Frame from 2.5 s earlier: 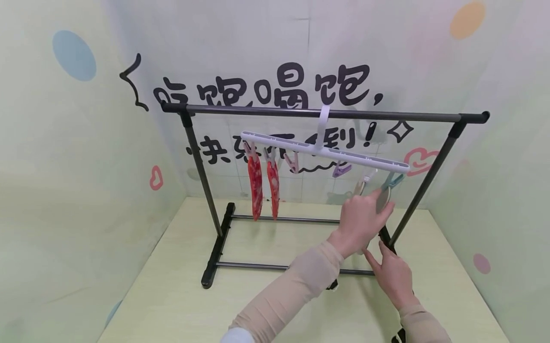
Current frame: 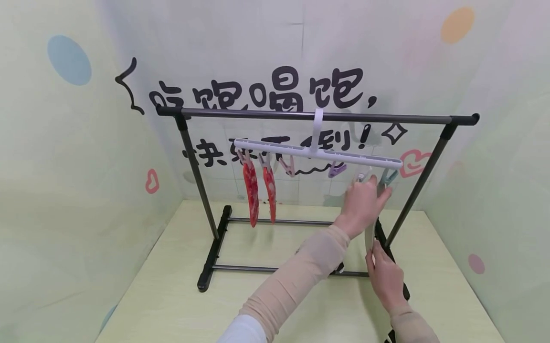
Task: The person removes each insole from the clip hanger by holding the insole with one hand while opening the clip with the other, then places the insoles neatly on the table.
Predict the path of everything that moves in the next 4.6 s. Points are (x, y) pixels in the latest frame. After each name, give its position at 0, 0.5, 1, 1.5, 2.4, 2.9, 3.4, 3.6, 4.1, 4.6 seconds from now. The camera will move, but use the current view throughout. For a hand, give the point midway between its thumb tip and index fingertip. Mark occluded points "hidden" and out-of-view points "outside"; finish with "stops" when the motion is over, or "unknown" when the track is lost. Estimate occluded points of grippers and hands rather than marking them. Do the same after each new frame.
blue insole with grey underside: (371, 227) (368, 231) (371, 232) (371, 231) (372, 241) (376, 244) (378, 246) (378, 245) (377, 242) (382, 244)
left hand: (377, 189) (377, 190) (381, 191) (376, 192) (374, 196) (377, 199) (381, 198) (379, 198) (355, 196) (342, 200)
right hand: (363, 247) (361, 252) (364, 255) (367, 256) (371, 264) (376, 265) (379, 266) (379, 266) (382, 267) (393, 271)

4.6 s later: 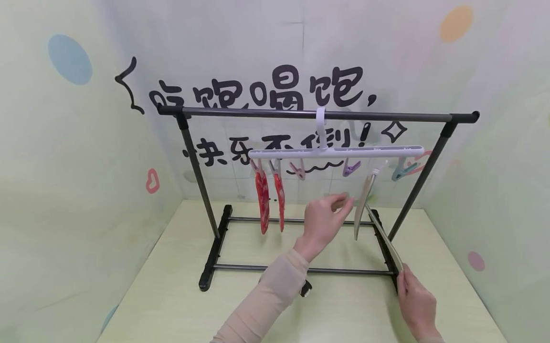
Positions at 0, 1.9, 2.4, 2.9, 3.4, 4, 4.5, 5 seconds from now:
blue insole with grey underside: (385, 240) hidden hidden hidden (436, 291) (438, 298) stops
left hand: (343, 197) (340, 215) (337, 216) (336, 216) (335, 214) (330, 209) (330, 204) (331, 200)

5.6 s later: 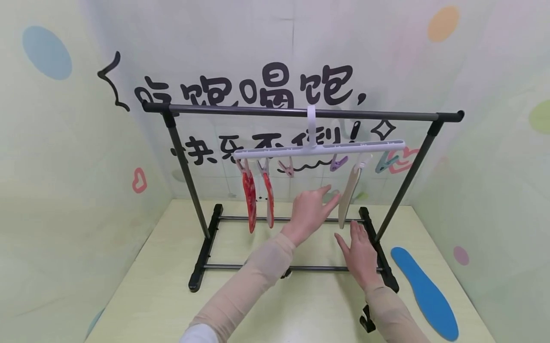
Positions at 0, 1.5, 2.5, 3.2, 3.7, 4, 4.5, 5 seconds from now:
blue insole with grey underside: (348, 195) (347, 203) (346, 209) (348, 212) (343, 228) (348, 231) (349, 232) (353, 233)
left hand: (329, 190) (345, 174) (353, 176) (346, 176) (345, 175) (348, 177) (350, 169) (345, 176)
right hand: (337, 229) (337, 221) (338, 228) (345, 232) (348, 241) (354, 245) (357, 247) (360, 248)

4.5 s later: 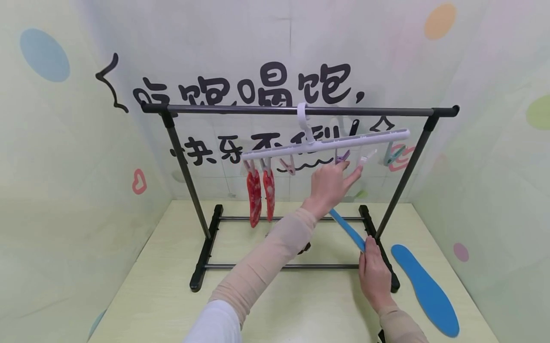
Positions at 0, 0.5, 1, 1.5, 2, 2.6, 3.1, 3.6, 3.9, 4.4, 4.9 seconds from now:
blue insole with grey underside: (349, 231) (352, 232) (359, 231) (370, 231) (385, 235) (407, 254) (426, 266) (422, 278) (420, 277) (422, 281) (424, 285)
left hand: (348, 167) (344, 175) (327, 188) (318, 199) (315, 211) (315, 216) (310, 223) (305, 227) (303, 228) stops
right hand: (357, 245) (360, 246) (369, 249) (381, 253) (397, 259) (421, 273) (438, 287) (430, 288) (426, 293) (420, 293) (410, 282)

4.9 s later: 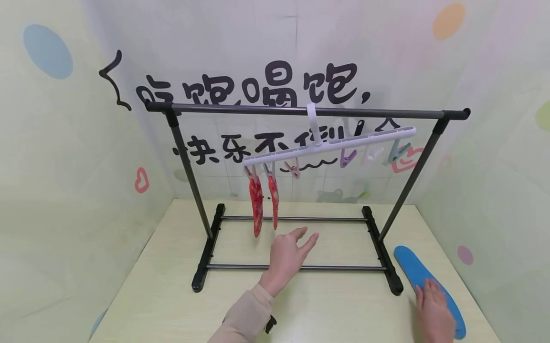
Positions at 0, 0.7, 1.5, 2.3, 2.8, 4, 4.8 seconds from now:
left hand: (306, 231) (296, 229) (270, 214) (254, 200) (254, 193) (251, 180) (256, 174)
right hand: (415, 284) (377, 265) (344, 248) (320, 231) (307, 222) (274, 206) (266, 205)

